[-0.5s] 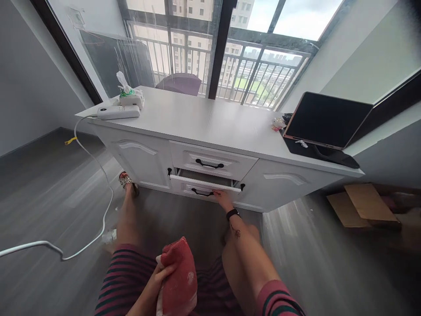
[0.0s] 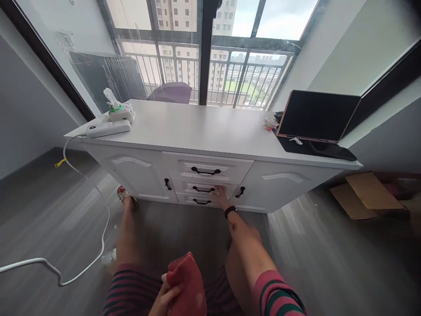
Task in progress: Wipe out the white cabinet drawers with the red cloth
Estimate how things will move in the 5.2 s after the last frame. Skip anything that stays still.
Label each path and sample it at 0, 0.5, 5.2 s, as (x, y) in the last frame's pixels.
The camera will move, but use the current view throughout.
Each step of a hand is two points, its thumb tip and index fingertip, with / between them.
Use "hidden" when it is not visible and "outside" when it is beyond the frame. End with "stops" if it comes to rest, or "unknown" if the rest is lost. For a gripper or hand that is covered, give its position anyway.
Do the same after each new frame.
red cloth: hidden (173, 291) (250, 259)
right hand: (212, 192)/(212, 185) (197, 280)/(187, 263) (264, 247)/(244, 246)

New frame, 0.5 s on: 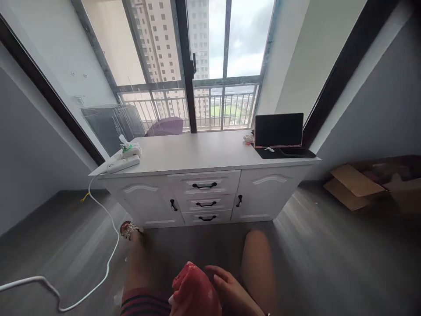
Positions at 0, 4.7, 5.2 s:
red cloth: (194, 291) (251, 248) (261, 219)
white drawer with black handle: (205, 184) (204, 188) (205, 206)
left hand: (162, 211)/(164, 207) (204, 191)/(201, 191) (205, 213)/(202, 212)
right hand: (212, 276)/(203, 268) (261, 236)/(245, 239) (264, 215)/(257, 218)

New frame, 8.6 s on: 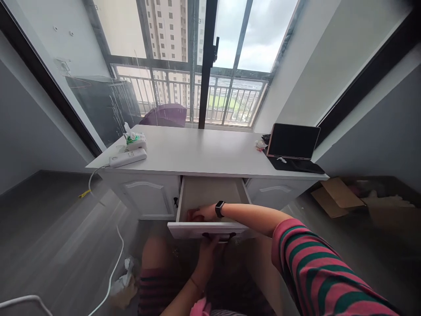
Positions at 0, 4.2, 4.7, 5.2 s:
red cloth: (195, 216) (257, 227) (251, 227) (242, 238)
white drawer with black handle: (210, 225) (217, 190) stops
left hand: (218, 235)/(216, 234) (213, 193)/(211, 195) unknown
right hand: (201, 222)/(193, 223) (258, 226)/(256, 225) (251, 227)/(252, 227) (243, 235)/(242, 237)

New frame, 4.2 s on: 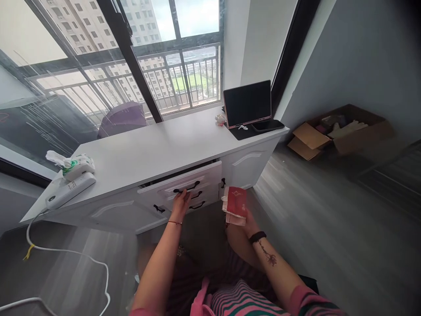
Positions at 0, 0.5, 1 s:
red cloth: (235, 205) (229, 207) (220, 223)
right hand: (236, 204)/(233, 203) (230, 207)/(229, 207) (221, 219)/(220, 222)

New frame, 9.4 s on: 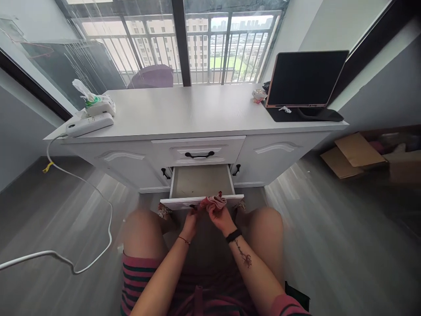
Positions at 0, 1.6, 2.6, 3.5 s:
red cloth: (214, 203) (213, 198) (191, 249) (195, 263)
white drawer with black handle: (201, 197) (200, 173) stops
left hand: (202, 210)/(200, 208) (202, 178)/(207, 181) (175, 247)/(166, 220) (175, 253)/(179, 240)
right hand: (213, 201)/(214, 199) (217, 200)/(216, 201) (205, 255)/(203, 248) (219, 264)/(211, 235)

